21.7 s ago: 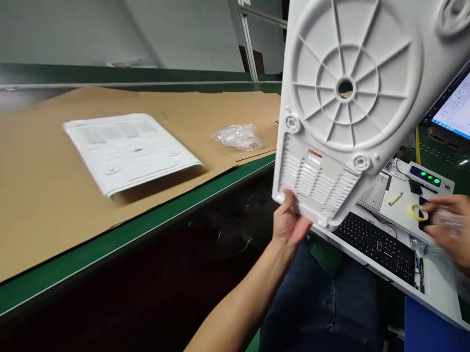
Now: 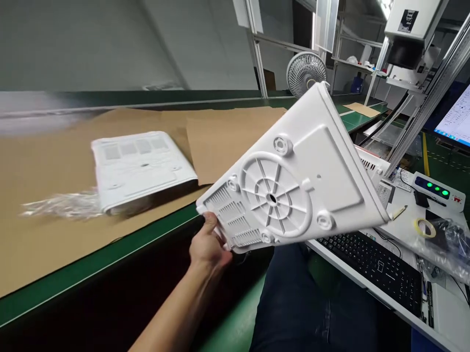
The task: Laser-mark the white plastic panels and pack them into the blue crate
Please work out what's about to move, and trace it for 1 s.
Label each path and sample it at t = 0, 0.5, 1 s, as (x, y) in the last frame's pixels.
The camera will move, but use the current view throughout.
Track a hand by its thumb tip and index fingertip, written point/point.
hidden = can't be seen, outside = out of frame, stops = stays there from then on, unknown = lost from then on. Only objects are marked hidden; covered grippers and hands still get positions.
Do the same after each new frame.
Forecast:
white plastic panel: (290, 186) (344, 309) outside
left hand: (214, 210)/(231, 207) (260, 254)/(261, 265) (282, 297)/(270, 306)

